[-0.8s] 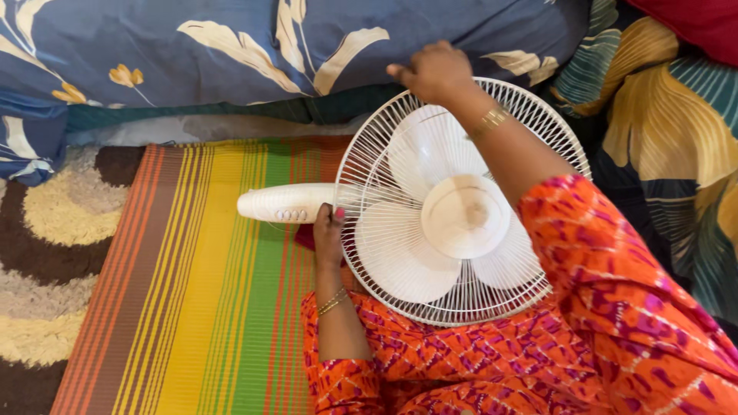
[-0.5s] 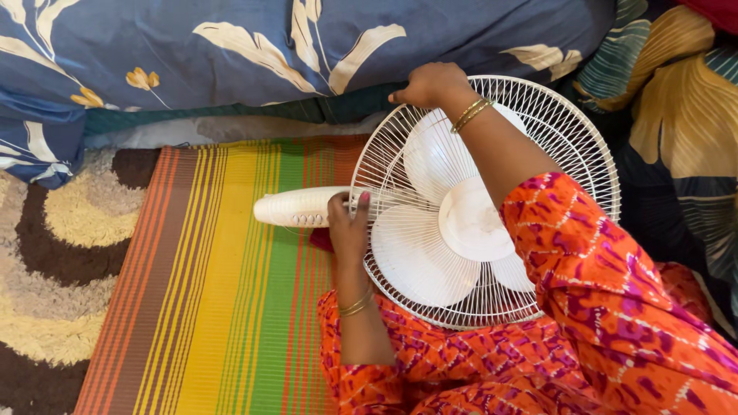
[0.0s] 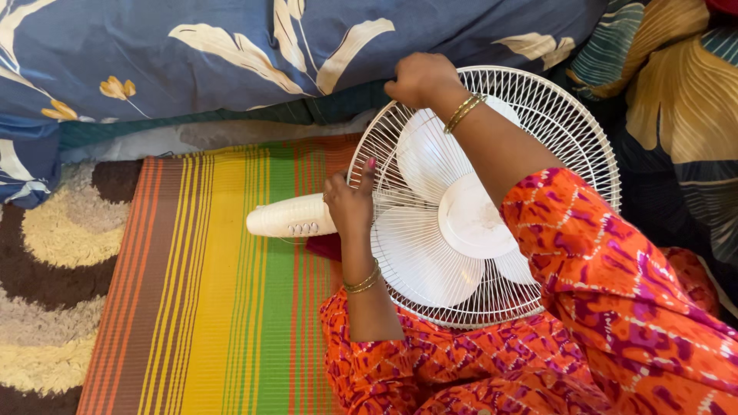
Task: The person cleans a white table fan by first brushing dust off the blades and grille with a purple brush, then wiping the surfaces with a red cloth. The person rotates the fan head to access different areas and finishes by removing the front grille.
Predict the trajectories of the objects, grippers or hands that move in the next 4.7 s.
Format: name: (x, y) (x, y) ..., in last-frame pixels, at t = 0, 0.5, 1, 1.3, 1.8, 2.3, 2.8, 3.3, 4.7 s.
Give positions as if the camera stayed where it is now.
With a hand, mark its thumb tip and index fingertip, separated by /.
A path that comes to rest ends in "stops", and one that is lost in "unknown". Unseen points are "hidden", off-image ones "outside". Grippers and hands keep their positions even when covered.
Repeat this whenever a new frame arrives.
left hand: (375, 162)/(350, 177) (374, 163)/(347, 176) (374, 168)/(346, 175) (373, 167)/(347, 176) (375, 167)/(348, 179) (372, 166)/(345, 178) (369, 167)/(344, 179) (367, 167)/(342, 180) (355, 172)/(353, 158)
right hand: (391, 87)/(409, 86) (386, 83)/(395, 81) (345, 158)/(359, 142) (351, 149)/(356, 139) (350, 146)/(354, 140) (349, 121)/(360, 112) (472, 33)/(484, 52) (473, 33)/(483, 51) (544, 78)/(566, 70)

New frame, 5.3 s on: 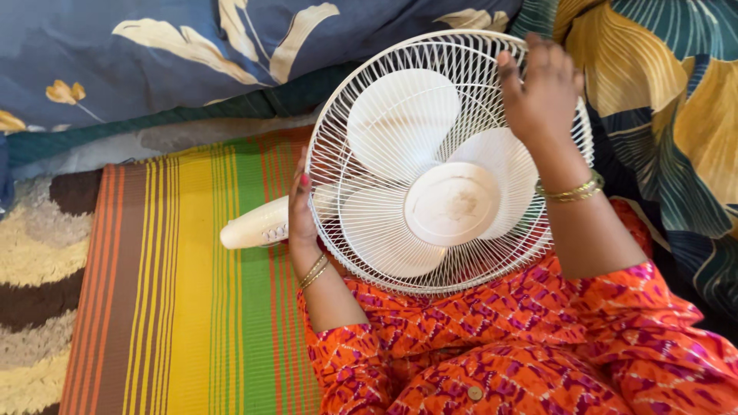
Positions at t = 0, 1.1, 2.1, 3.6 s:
white wire front fan grille: (451, 199) (435, 185) (438, 175) (447, 180)
left hand: (303, 174)/(310, 144) (285, 193)/(305, 182) (297, 211)/(309, 199) (277, 303)/(278, 273)
right hand: (502, 58)/(532, 37) (604, 127)/(548, 119) (609, 120)/(566, 108) (480, 171)/(490, 142)

